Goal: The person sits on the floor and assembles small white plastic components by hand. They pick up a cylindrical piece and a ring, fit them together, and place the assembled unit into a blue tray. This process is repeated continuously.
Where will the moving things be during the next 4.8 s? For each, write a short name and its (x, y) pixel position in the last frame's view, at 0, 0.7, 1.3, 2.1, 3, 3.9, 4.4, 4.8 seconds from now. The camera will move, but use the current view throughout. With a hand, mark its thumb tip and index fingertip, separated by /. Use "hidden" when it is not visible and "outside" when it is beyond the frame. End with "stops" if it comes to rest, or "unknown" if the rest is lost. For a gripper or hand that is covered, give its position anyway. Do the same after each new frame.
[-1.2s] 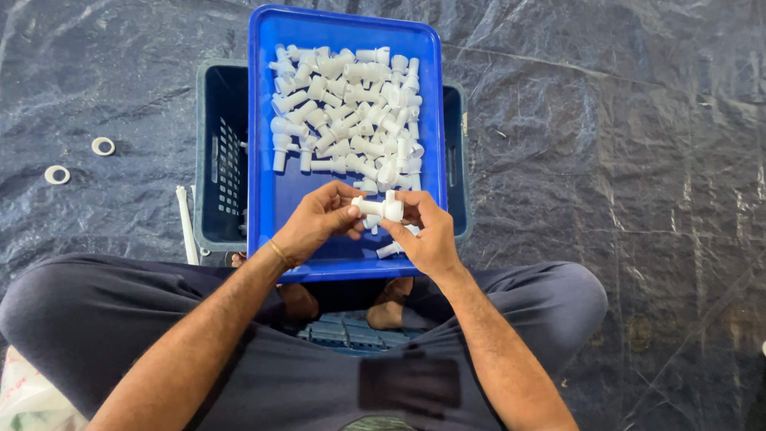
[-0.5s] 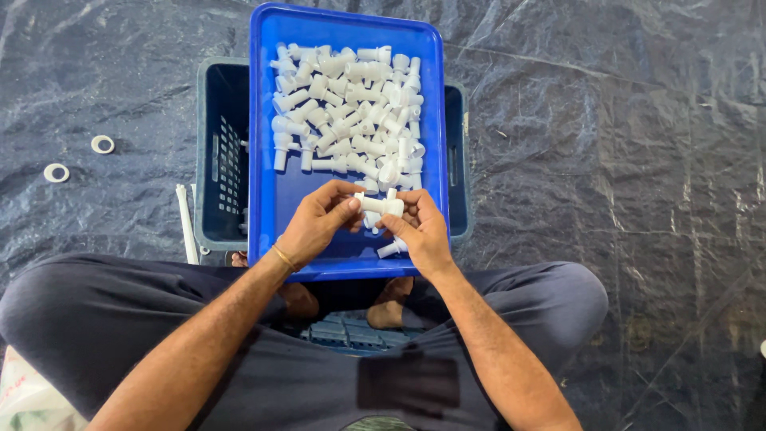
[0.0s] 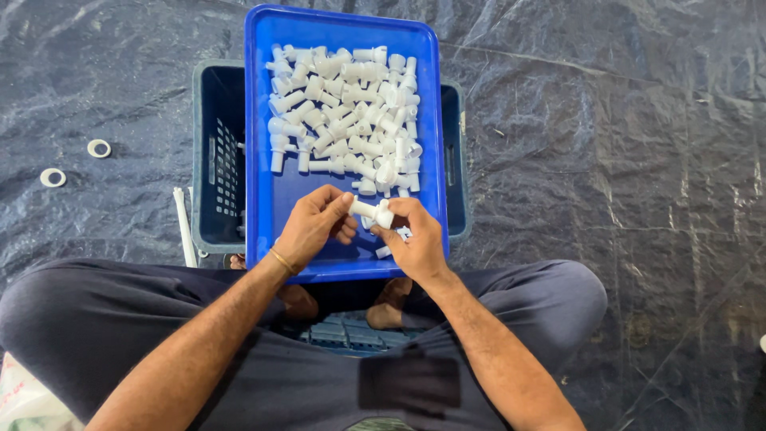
white plastic tap body: (372, 212) (367, 217) (357, 225) (378, 210) (364, 218) (331, 243) (353, 247) (353, 247)
white plastic ring nut: (352, 205) (350, 211) (339, 221) (357, 202) (346, 213) hidden hidden hidden
left hand: (351, 192)/(356, 203) (350, 191)/(348, 210) (344, 197)/(337, 235) (351, 194)/(358, 192) (340, 202)/(349, 210) (339, 207)/(330, 189) (346, 215)/(351, 208) (347, 220)/(351, 216)
right hand: (375, 228)/(390, 209) (375, 234)/(376, 218) (370, 246)/(364, 235) (380, 223)/(389, 209) (362, 228)/(374, 212) (330, 220)/(326, 221) (349, 231)/(350, 233) (348, 232)/(346, 232)

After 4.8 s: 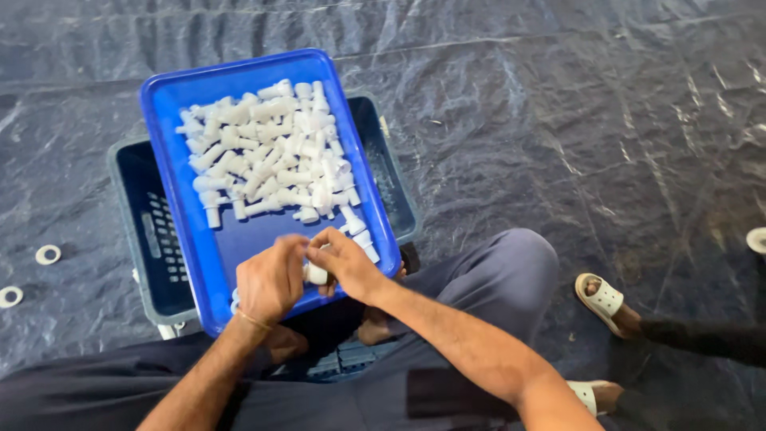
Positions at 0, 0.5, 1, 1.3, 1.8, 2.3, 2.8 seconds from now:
white plastic tap body: (316, 272) (324, 285) hidden hidden hidden hidden hidden
white plastic tap body: hidden hidden hidden (341, 178) (361, 172) (328, 186) (295, 226)
white plastic ring nut: hidden hidden hidden hidden (285, 256) (274, 250) (264, 244)
left hand: (301, 249)/(305, 243) (308, 271)/(309, 256) (304, 240)/(298, 224) (315, 248)/(308, 238) (294, 254)/(280, 242) (274, 277)/(273, 278) (288, 229)/(285, 221)
right hand: (307, 259)/(306, 259) (313, 262)/(311, 268) (396, 168)/(405, 169) (341, 206)/(333, 167) (352, 166)/(354, 144) (315, 206)/(307, 169) (280, 241)/(295, 222)

